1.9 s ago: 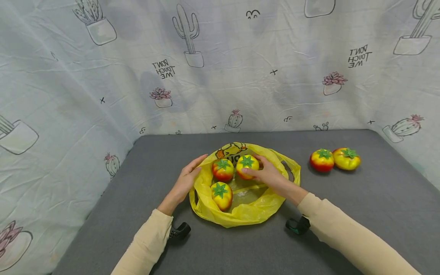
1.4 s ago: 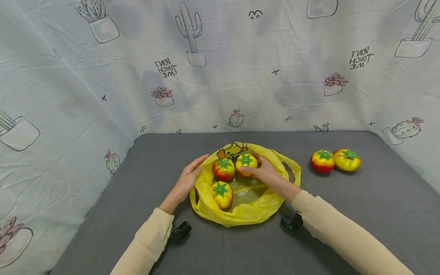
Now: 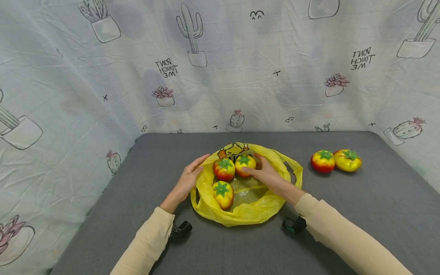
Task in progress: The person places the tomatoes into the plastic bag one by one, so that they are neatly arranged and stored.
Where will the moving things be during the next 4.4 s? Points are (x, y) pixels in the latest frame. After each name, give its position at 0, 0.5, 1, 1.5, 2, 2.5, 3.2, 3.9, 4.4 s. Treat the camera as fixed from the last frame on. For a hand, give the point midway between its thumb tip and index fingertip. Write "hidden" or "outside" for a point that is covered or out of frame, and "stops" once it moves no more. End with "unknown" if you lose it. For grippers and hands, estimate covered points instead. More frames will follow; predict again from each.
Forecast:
right hand: (248, 161) (253, 162) (264, 154) (286, 147) (306, 142) (324, 140) (350, 139) (367, 143) (369, 148)

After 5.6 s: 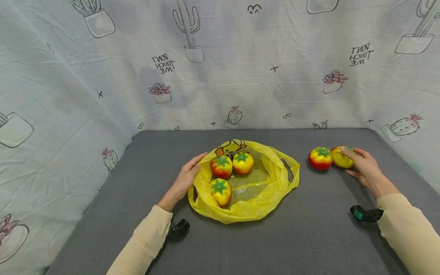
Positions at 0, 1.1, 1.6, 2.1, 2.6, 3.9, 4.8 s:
large mostly yellow tomato: (344, 157) (348, 156) (353, 150) (344, 143) (325, 142) (287, 153) (263, 167)
right hand: (350, 148) (353, 150) (357, 143) (346, 136) (324, 135) (286, 146) (259, 162)

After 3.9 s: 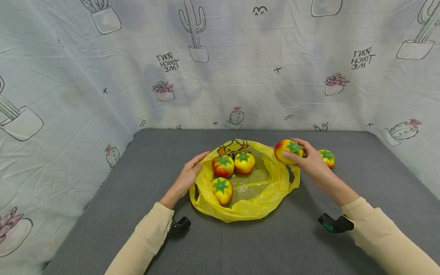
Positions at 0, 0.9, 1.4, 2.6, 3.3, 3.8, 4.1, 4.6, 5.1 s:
large mostly yellow tomato: (289, 152) (265, 165) (252, 174) (244, 187) stops
right hand: (288, 145) (261, 160) (247, 169) (238, 184) (243, 181) (255, 165) (262, 158) (285, 144) (302, 142)

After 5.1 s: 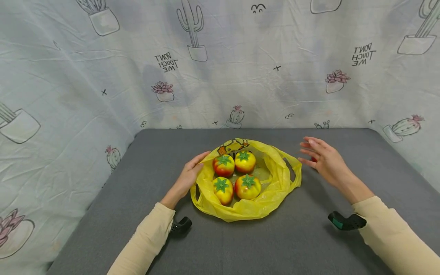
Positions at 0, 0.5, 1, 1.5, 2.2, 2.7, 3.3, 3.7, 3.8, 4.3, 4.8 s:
round red-yellow tomato: (324, 158) (324, 158) (324, 158) (324, 158) (323, 158) (323, 158) (322, 154) (317, 151) (314, 150) (306, 150) (287, 157)
right hand: (306, 140) (330, 137) (344, 146) (340, 149) (329, 150) (327, 151) (325, 146) (320, 143) (317, 142) (307, 142) (287, 149)

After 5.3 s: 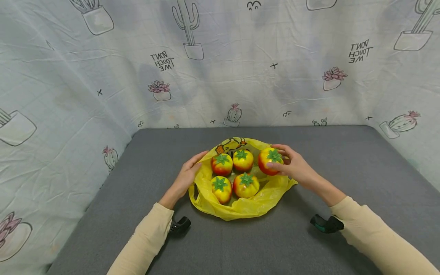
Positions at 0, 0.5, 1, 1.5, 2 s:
round red-yellow tomato: (271, 161) (266, 165) (265, 167) (264, 169) hidden
right hand: (269, 155) (264, 159) (261, 162) (260, 163) unknown

